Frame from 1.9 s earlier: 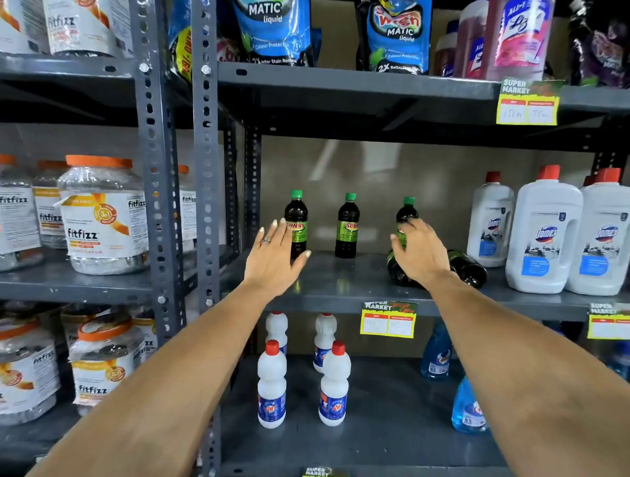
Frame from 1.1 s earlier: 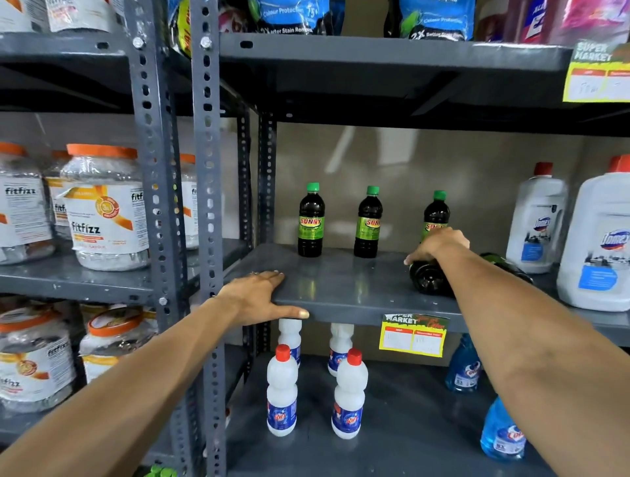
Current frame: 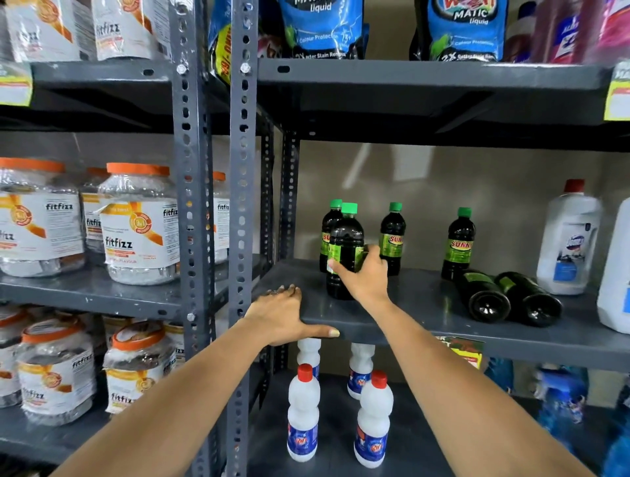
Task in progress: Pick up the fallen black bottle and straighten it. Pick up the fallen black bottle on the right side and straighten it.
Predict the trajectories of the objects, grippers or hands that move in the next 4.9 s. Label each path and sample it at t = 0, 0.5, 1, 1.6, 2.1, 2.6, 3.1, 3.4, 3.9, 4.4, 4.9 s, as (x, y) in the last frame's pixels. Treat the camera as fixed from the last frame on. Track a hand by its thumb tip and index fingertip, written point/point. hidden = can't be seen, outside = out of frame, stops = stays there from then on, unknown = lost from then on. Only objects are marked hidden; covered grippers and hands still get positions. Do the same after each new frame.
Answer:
black Sunny bottle with green cap: (345, 254) (341, 253) (334, 253) (331, 251) stops
black Sunny bottle with green cap: (481, 294) (481, 294) (481, 294) (481, 294) (481, 294) (481, 294) (472, 297) (438, 264) (416, 258) (411, 258) (408, 259)
left hand: (335, 332)/(299, 285) (336, 331)/(302, 285) (336, 330)/(303, 288) (336, 330)/(298, 288) (336, 332)/(299, 289) (375, 339)/(358, 308) (402, 339)/(372, 296) (404, 338)/(372, 296) (402, 336)/(364, 293) stops
right hand: (331, 262)/(358, 253) (333, 268)/(347, 250) (329, 272)/(345, 252) (327, 277)/(340, 258) (328, 263)/(347, 254) (482, 264)/(494, 258) (445, 276)/(474, 276) (427, 254)/(447, 263) (410, 271)/(420, 257) (401, 280)/(415, 258) (395, 282)/(414, 262)

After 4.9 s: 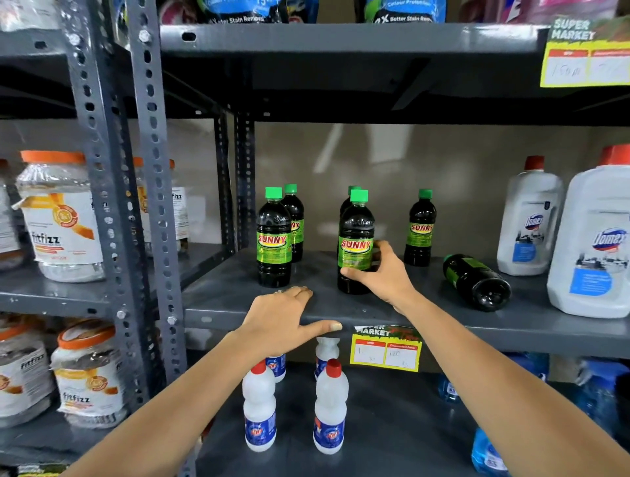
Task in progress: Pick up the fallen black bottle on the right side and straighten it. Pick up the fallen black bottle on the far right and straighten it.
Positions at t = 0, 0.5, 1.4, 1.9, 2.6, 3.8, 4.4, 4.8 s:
black Sunny bottle with green cap: (476, 281) (476, 281) (454, 247) (448, 247) (443, 247) (448, 251) (454, 253) (454, 253)
left hand: (337, 323)/(311, 283) (359, 323)/(347, 293) (424, 330)/(406, 288) (424, 329)/(404, 288) (424, 330)/(403, 289) (376, 286)/(349, 268) (381, 288)/(355, 272) (382, 291)/(357, 271)
right hand: (341, 270)/(364, 248) (366, 247)/(391, 229) (434, 251)/(468, 241) (436, 267)/(453, 243) (424, 269)/(447, 246) (427, 283)/(455, 261) (433, 290)/(457, 266) (430, 287)/(464, 258)

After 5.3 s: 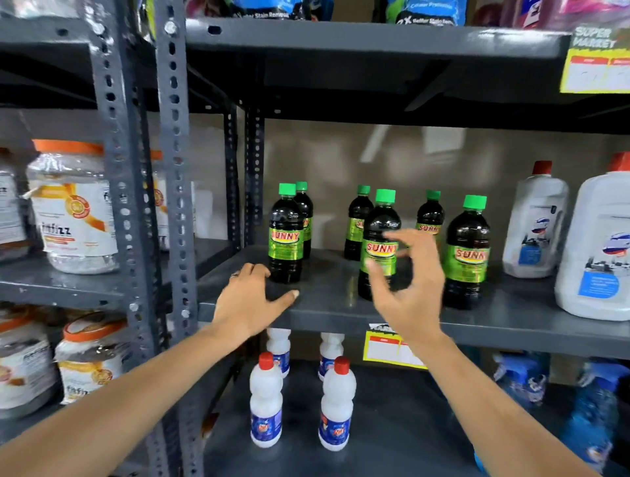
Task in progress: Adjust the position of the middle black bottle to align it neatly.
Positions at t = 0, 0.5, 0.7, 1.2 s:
left hand: (297, 290)/(268, 272) (286, 308)/(244, 273) (286, 315)/(253, 269) (286, 315)/(247, 267)
right hand: (370, 258)/(386, 233) (274, 263)/(299, 245) (275, 266)/(289, 251) (273, 276)/(284, 256)

